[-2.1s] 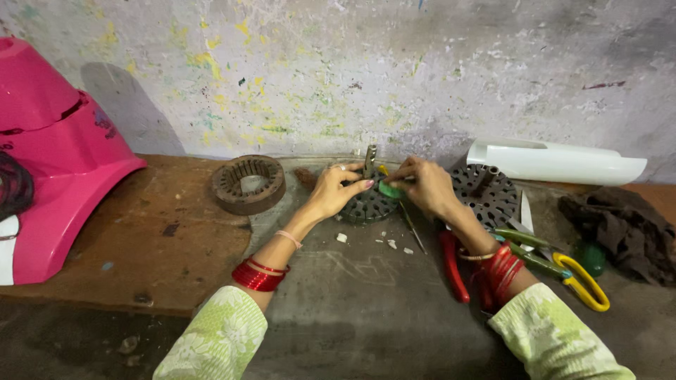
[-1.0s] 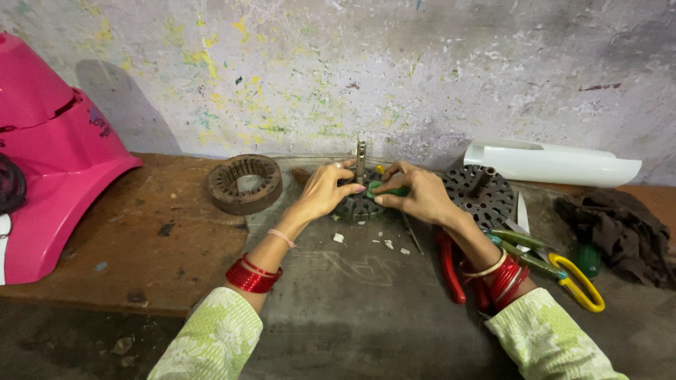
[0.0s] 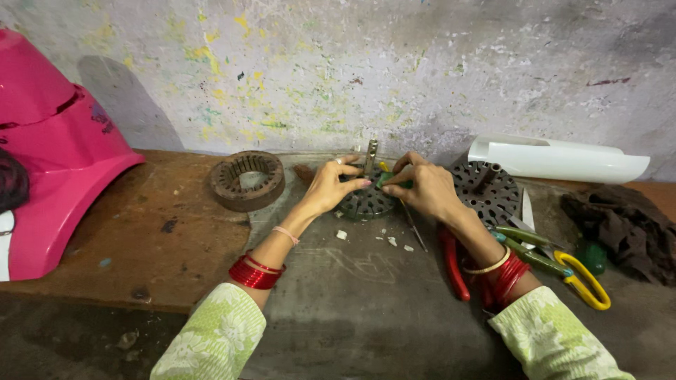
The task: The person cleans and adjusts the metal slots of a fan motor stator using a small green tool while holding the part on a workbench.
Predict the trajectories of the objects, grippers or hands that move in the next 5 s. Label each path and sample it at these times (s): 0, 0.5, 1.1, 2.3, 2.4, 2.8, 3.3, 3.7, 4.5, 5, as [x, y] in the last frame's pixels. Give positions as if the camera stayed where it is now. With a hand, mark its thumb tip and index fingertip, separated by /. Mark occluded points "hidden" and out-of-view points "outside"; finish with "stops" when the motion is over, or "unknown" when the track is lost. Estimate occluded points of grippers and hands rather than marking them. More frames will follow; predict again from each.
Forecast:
small green sandpaper piece: [389, 182] [393, 181] [392, 178] [379, 191] [373, 195] [377, 186] [373, 196] [378, 186] [375, 193] [384, 182]
left hand: [369, 185]/[365, 173] [367, 186]/[356, 167] [365, 226]/[359, 170] [367, 219]/[360, 162] [368, 219]/[359, 159] [370, 217]/[354, 164] [366, 223]/[359, 170] [367, 219]/[356, 170] [364, 221]/[366, 177] [370, 220]/[359, 171]
right hand: [387, 194]/[389, 185] [391, 192]/[392, 180] [390, 187]/[392, 178] [382, 200]/[382, 192] [379, 206]/[376, 194] [382, 200]/[381, 190] [379, 206]/[375, 194] [382, 201]/[383, 192] [381, 201]/[381, 194] [385, 195]/[390, 186]

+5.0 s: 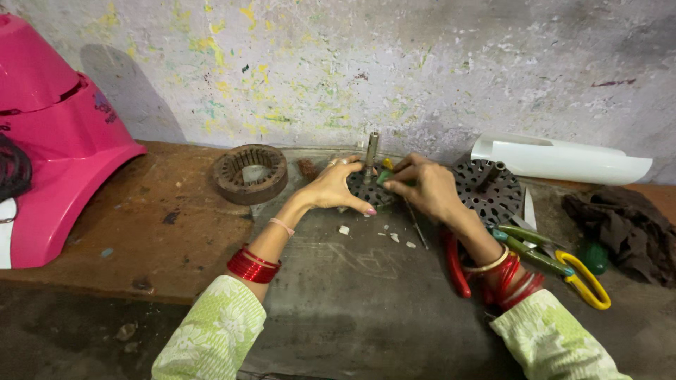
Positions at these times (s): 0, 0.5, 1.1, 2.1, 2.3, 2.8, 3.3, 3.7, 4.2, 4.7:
small green sandpaper piece: [386, 177] [376, 191] [381, 185] [378, 188] [382, 184] [386, 176] [376, 190] [382, 184] [386, 187] [391, 180]
right hand: [387, 190]/[392, 182] [382, 201]/[379, 190] [386, 195]/[389, 187] [385, 197]/[382, 186] [388, 193]/[388, 186] [389, 190]/[394, 182] [384, 198]/[380, 187] [389, 197]/[388, 188] [393, 198]/[389, 188] [395, 191]/[398, 183]

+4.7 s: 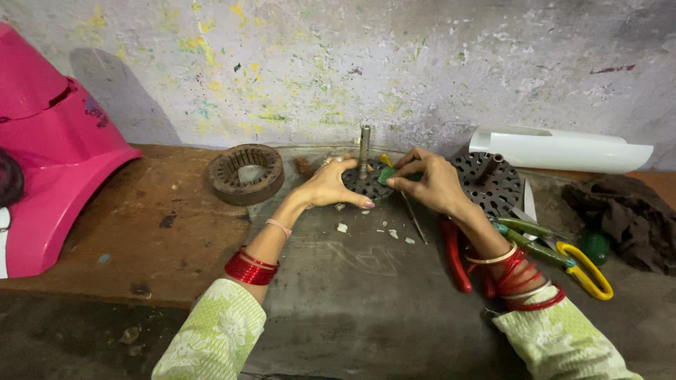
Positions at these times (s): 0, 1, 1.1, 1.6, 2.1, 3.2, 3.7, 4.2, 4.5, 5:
small green sandpaper piece: [389, 176] [378, 182] [372, 187] [384, 178] [381, 179] [378, 181] [387, 173] [378, 181] stops
right hand: [393, 187]/[395, 180] [382, 194]/[377, 185] [378, 198]/[375, 188] [390, 191]/[389, 185] [385, 192]/[382, 183] [385, 191]/[382, 187] [392, 184]/[390, 176] [384, 188]/[381, 181] [383, 188]/[381, 180] [385, 195]/[379, 190]

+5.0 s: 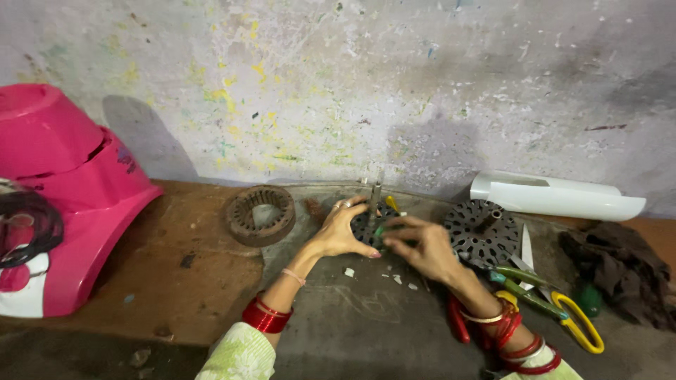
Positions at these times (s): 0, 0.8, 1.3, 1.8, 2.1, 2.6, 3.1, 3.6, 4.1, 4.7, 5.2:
small green sandpaper piece: [380, 233] [379, 232] [379, 233] [388, 223] [383, 225] [374, 231] [379, 226] [378, 229] [385, 224] [387, 224] [393, 217]
right hand: [390, 245]/[385, 239] [389, 240]/[383, 236] [388, 243]/[384, 237] [391, 239]/[388, 230] [389, 240]/[386, 234] [384, 240]/[381, 229] [385, 240]/[377, 227] [385, 240]/[382, 230] [392, 234]/[395, 229] [394, 237]/[395, 229] [395, 229]/[394, 217]

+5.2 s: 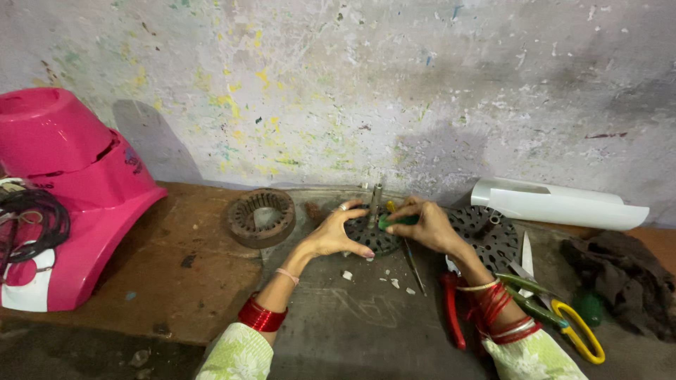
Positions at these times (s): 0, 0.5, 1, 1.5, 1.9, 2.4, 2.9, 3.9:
small green sandpaper piece: [391, 222] [381, 236] [388, 222] [376, 242] [376, 240] [381, 236] [389, 234] [387, 234]
right hand: [393, 234]/[392, 221] [386, 248]/[382, 238] [392, 235]/[393, 225] [385, 254]/[382, 243] [384, 255]/[378, 241] [385, 250]/[379, 237] [395, 249]/[390, 238] [392, 249]/[387, 236]

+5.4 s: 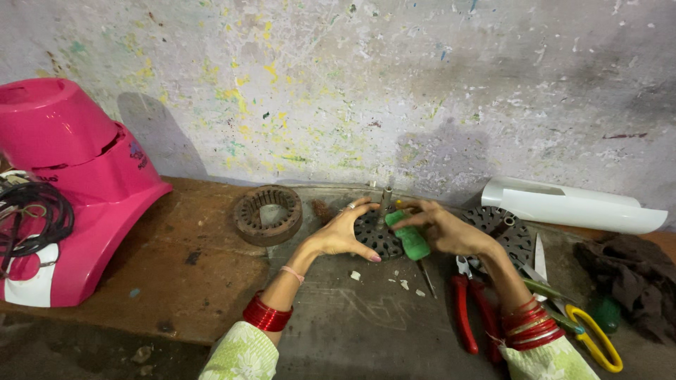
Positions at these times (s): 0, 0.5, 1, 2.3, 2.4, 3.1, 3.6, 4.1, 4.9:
small green sandpaper piece: [408, 234] [417, 204] [396, 225] [400, 229] [396, 231] [394, 234] [393, 232] [402, 231] [422, 209]
left hand: [376, 261]/[378, 206] [375, 261]/[378, 209] [374, 262]/[377, 207] [375, 261]/[377, 210] [374, 263]/[377, 211] [374, 262]/[377, 210] [374, 262]/[375, 210] [373, 260]/[378, 211] [364, 246]/[364, 185]
right hand: [429, 244]/[391, 227] [417, 219]/[423, 213] [398, 235]/[395, 224] [401, 244]/[396, 235] [396, 246]/[392, 238] [399, 242]/[397, 234] [399, 243]/[397, 236] [405, 241]/[403, 235] [416, 218]/[414, 211]

